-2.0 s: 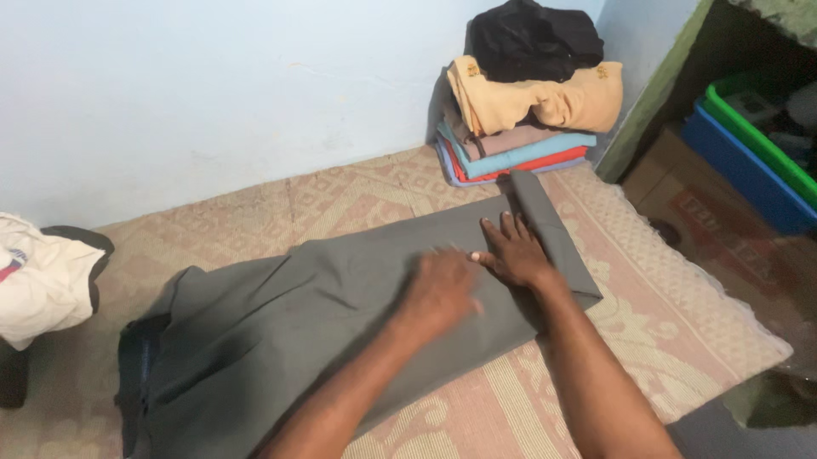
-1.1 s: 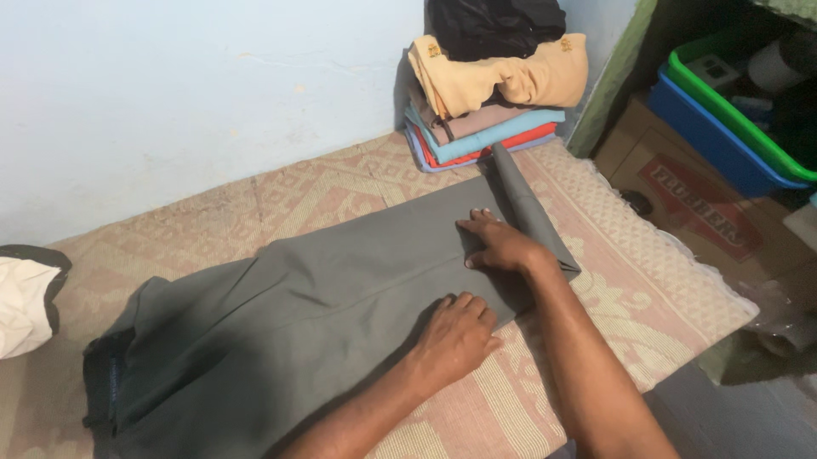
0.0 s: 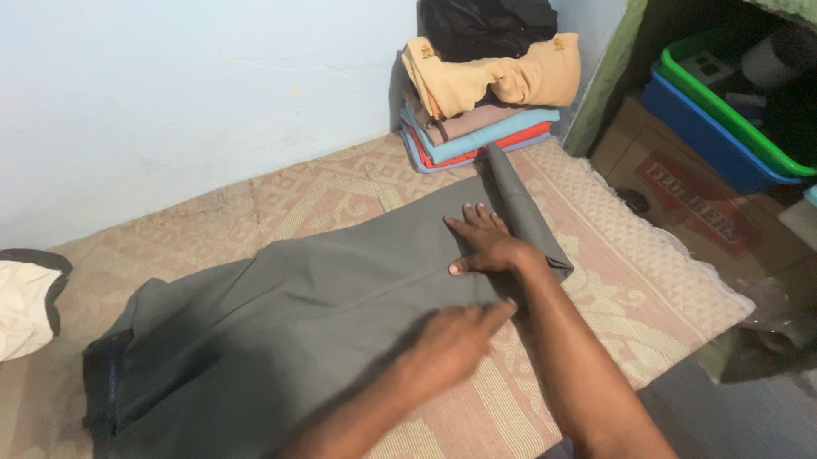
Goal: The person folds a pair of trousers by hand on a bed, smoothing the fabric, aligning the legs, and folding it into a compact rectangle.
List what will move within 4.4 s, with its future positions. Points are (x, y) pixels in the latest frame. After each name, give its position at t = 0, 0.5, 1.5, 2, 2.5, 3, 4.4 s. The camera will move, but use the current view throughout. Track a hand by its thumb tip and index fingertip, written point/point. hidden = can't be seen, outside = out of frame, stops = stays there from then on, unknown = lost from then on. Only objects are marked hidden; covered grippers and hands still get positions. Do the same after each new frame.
gray trousers: (325, 316) (343, 311) (343, 314) (344, 306) (344, 313) (334, 319) (346, 309)
left hand: (486, 348)/(503, 308) (300, 233)/(301, 226) (484, 308)/(478, 271) (349, 367)/(322, 314) (296, 356)/(271, 325) (390, 382)/(396, 372) (343, 221)/(341, 212)
right hand: (456, 275)/(449, 220) (452, 250)/(464, 207) (460, 225)/(478, 191) (454, 229)/(476, 196) (370, 334)/(357, 278) (399, 281)/(393, 246) (407, 392)/(407, 379)

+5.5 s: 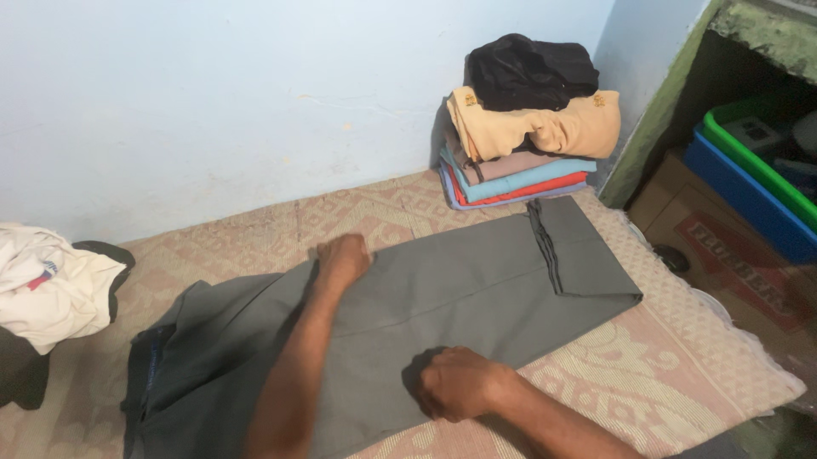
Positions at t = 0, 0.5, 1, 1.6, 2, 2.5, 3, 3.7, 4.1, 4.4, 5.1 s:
left hand: (372, 267)/(363, 264) (336, 259)/(339, 257) (287, 273)/(291, 269) (349, 271)/(337, 257) (387, 316)/(380, 322) (395, 257)/(384, 250) (395, 247)/(389, 240) (399, 333)/(392, 307) (200, 310)/(183, 297) (222, 302)/(218, 282) (250, 386)/(221, 394)
right hand: (437, 408)/(436, 414) (428, 405)/(436, 409) (430, 405)/(439, 408) (429, 411)/(430, 388) (428, 379)/(434, 311) (423, 389)/(424, 309) (431, 391)/(424, 305) (443, 312)/(445, 262) (443, 311)/(443, 262) (442, 308)/(443, 261) (436, 306)/(439, 259)

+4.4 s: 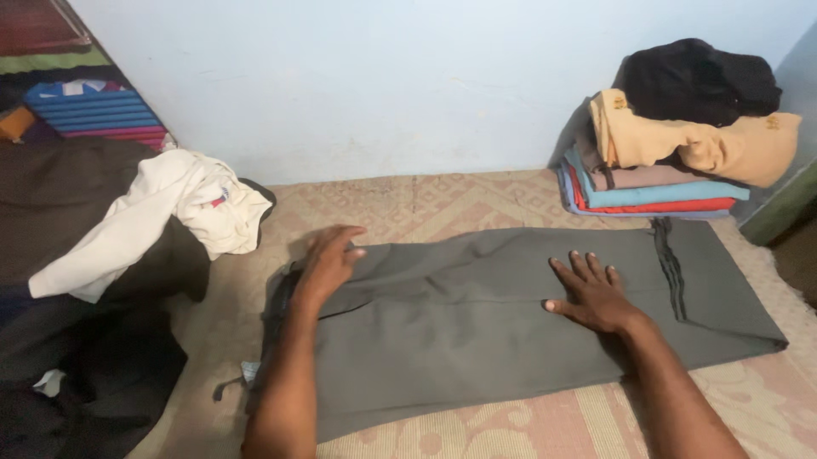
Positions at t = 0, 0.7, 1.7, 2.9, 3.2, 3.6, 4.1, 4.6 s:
gray trousers: (492, 312) (481, 312) (482, 311) (478, 315) (476, 315) (472, 314) (472, 310) (477, 310)
left hand: (351, 250)/(352, 231) (370, 327)/(344, 328) (304, 272)/(290, 286) (245, 239)/(252, 237) (263, 263)/(246, 245) (246, 244)/(243, 233) (280, 255)/(255, 237) (273, 241)/(253, 226)
right hand: (548, 307)/(555, 261) (542, 303)/(551, 259) (492, 255)/(490, 249) (488, 258)/(495, 254) (488, 257)/(496, 252) (483, 266)/(499, 254) (528, 227)/(536, 229) (491, 294)/(494, 264)

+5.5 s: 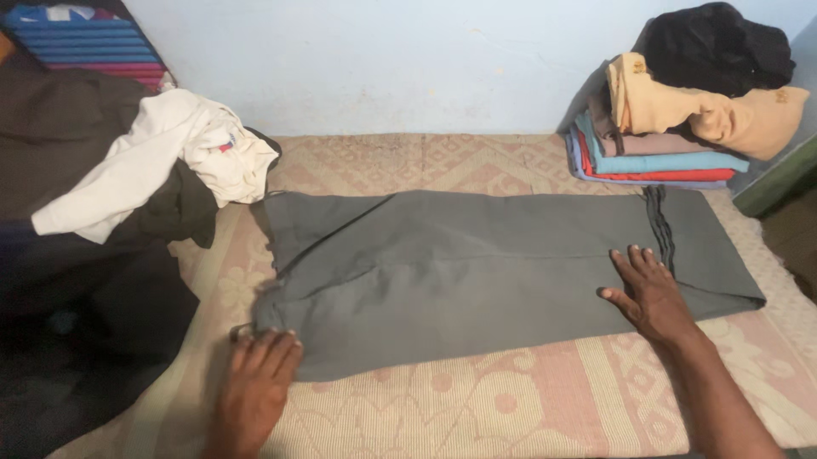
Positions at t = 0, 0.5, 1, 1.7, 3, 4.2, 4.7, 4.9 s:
gray trousers: (492, 270) (491, 269) (484, 273) (423, 284) (438, 285) (446, 284) (443, 287) (436, 280)
left hand: (284, 370)/(295, 341) (284, 270)/(264, 271) (297, 245)/(273, 250) (218, 268)/(198, 267) (233, 220)/(237, 190) (271, 212)/(269, 211) (316, 225)/(321, 224) (324, 197)/(314, 197)
right hand: (601, 294)/(616, 251) (600, 292)/(617, 251) (597, 294)/(614, 253) (523, 317)/(547, 267) (526, 208)/(538, 202) (524, 205)/(537, 201) (380, 378)/(355, 314) (378, 395)/(349, 342)

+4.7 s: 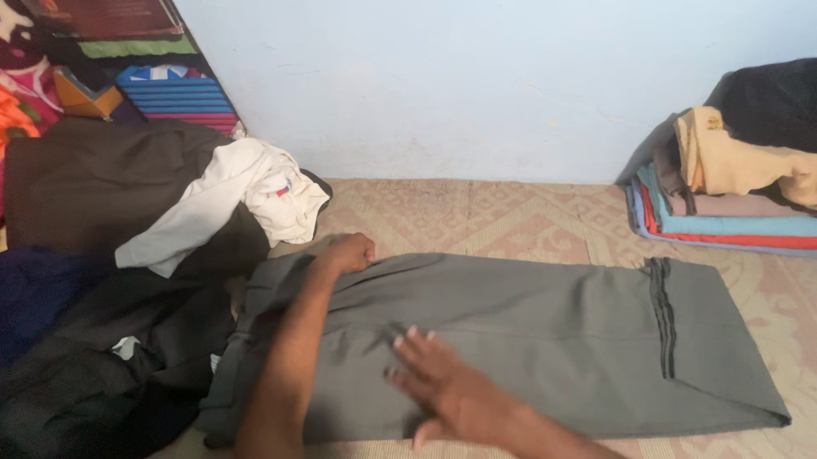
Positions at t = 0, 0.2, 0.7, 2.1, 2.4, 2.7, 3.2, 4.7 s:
gray trousers: (485, 342) (481, 339) (461, 341) (492, 355) (491, 350) (498, 347) (509, 345) (498, 354)
left hand: (362, 264)/(367, 263) (373, 238)/(364, 237) (366, 232)/(359, 230) (402, 325)/(396, 305) (391, 308)/(376, 269) (387, 304)/(369, 266) (385, 300)/(365, 269) (378, 295)/(369, 274)
right hand: (415, 446)/(396, 371) outside/(386, 399) (412, 443)/(379, 422) (653, 407)/(662, 379) (706, 375)/(750, 342) (798, 374)/outside outside (630, 336)/(657, 303)

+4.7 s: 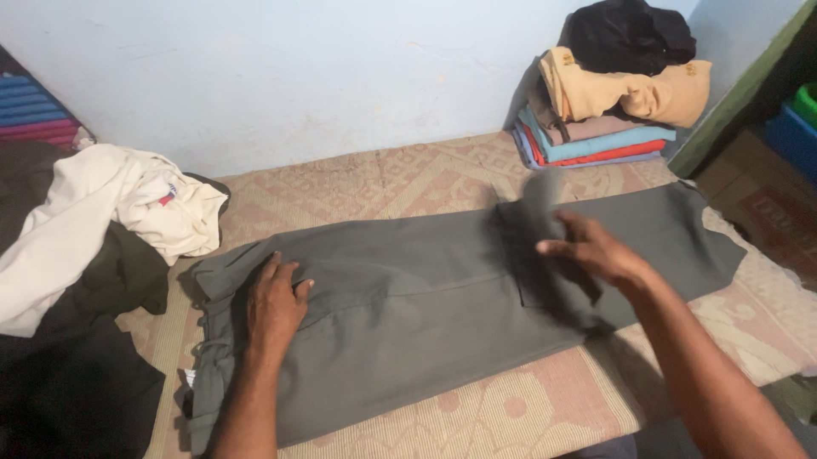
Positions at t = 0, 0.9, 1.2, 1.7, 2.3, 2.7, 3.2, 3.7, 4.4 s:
gray trousers: (440, 300) (449, 294) (448, 284) (461, 278) (471, 282) (483, 284) (475, 293) (477, 296) (489, 288)
left hand: (308, 283)/(292, 264) (290, 269)/(284, 269) (337, 278)/(328, 265) (326, 283)/(319, 266) (328, 284)/(311, 271) (332, 340)/(310, 322) (425, 395)/(424, 379) (409, 423)/(424, 413) (319, 398)/(340, 386)
right hand: (543, 247)/(555, 214) (427, 263)/(437, 248) (380, 281)/(392, 281) (375, 292)/(369, 270) (418, 396)/(419, 371) (443, 350)/(443, 336) (479, 259)/(486, 249) (475, 276)/(481, 241) (433, 416)/(395, 331)

